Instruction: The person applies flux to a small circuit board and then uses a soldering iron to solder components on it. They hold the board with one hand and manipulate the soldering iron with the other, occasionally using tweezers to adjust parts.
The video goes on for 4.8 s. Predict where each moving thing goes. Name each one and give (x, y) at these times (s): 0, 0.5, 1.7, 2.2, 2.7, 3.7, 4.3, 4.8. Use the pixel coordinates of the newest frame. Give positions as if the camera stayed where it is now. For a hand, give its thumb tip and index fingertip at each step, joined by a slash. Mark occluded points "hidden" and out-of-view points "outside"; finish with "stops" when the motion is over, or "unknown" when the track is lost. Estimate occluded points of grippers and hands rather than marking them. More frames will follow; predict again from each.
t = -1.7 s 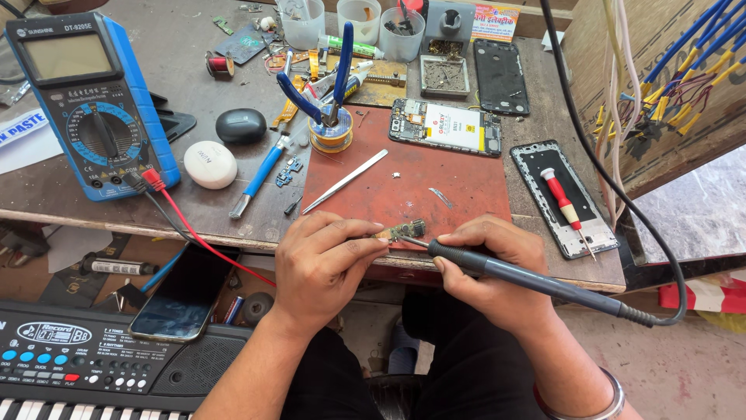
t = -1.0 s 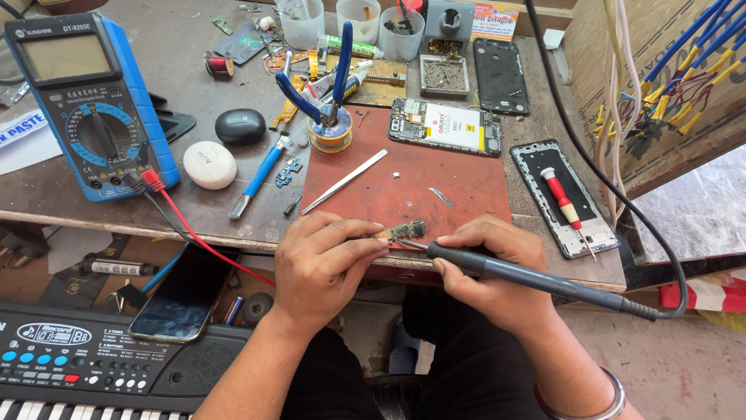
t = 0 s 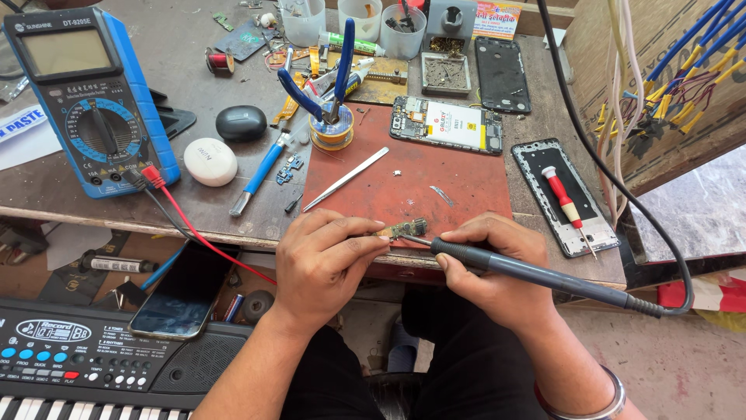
grey soldering iron: (530, 273) (531, 271) (531, 268) (535, 269) (531, 270) (543, 252) (519, 278) (518, 279)
small green circuit board: (403, 230) (404, 229) (403, 229) (403, 229) (402, 230) (399, 213) stops
left hand: (383, 246)/(382, 240) (384, 245)/(383, 239) (383, 245)/(383, 239) (384, 245)/(383, 240) (382, 245)/(383, 239) (387, 233)/(383, 223) stops
right hand: (444, 257)/(451, 240) (443, 254)/(451, 240) (443, 254)/(452, 239) (446, 254)/(454, 240) (444, 254)/(453, 241) (455, 236)/(454, 216) (443, 240)/(449, 224) (439, 240)/(447, 225)

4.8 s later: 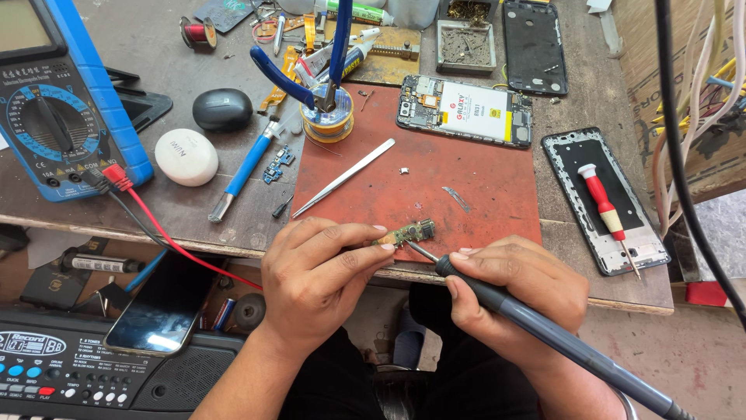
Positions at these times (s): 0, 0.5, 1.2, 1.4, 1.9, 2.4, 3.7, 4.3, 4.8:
grey soldering iron: (554, 335) (555, 336) (563, 335) (564, 334) (559, 331) (558, 334) (563, 333) (575, 328) (581, 322)
right hand: (452, 272)/(463, 255) (454, 272)/(463, 255) (458, 271)/(466, 256) (459, 271)/(468, 255) (456, 272)/(464, 254) (456, 273)/(463, 256) (457, 273)/(464, 257) (469, 269)/(473, 253) (468, 274)/(473, 260)

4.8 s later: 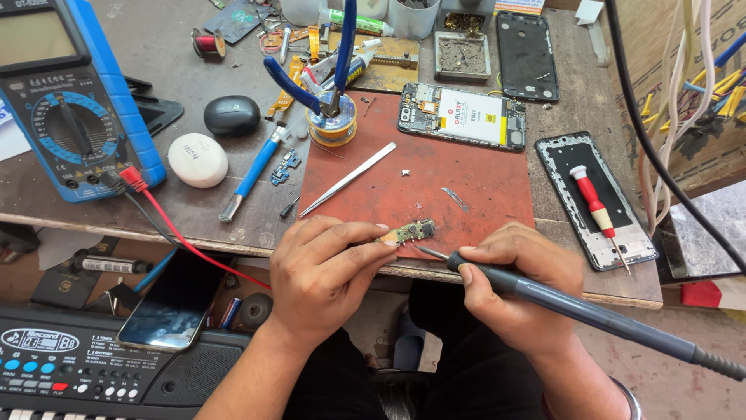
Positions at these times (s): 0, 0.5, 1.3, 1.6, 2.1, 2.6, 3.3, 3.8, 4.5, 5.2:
grey soldering iron: (571, 307) (580, 304) (652, 313) (661, 320) (663, 318) (664, 316) (658, 315) (661, 313) (659, 313) (641, 306)
small green circuit board: (407, 233) (411, 233) (443, 255) (443, 255) (443, 255) (447, 256) (458, 254) (459, 248) (458, 246) (440, 236)
left hand: (393, 254)/(390, 244) (393, 255)/(394, 238) (450, 201)/(443, 186) (445, 201)/(434, 192) (439, 265)/(441, 235) (454, 264)/(444, 259) (470, 274)/(480, 244) (485, 279)/(495, 233) (470, 273)/(481, 222) (445, 258)/(444, 227)
right hand: (467, 266)/(471, 252) (476, 258)/(479, 247) (550, 281)/(553, 276) (571, 288)/(572, 288) (571, 287)/(569, 282) (573, 286)/(568, 277) (567, 283)/(570, 278) (569, 280)/(566, 274) (564, 278)/(562, 273) (534, 267)/(530, 255)

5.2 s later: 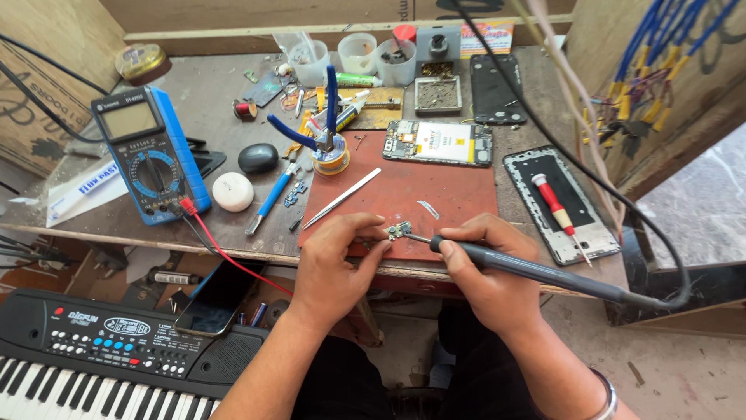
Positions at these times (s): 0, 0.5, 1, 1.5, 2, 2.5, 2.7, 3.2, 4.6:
grey soldering iron: (530, 270) (509, 266) (485, 263) (487, 264) (485, 262) stops
left hand: (385, 242)/(379, 218) (378, 229)/(372, 215) (373, 225)/(367, 208) (373, 225)/(367, 213) stops
right hand: (448, 244)/(446, 236) (433, 239)/(435, 230) (420, 236)/(422, 226) (419, 236)/(422, 226) stops

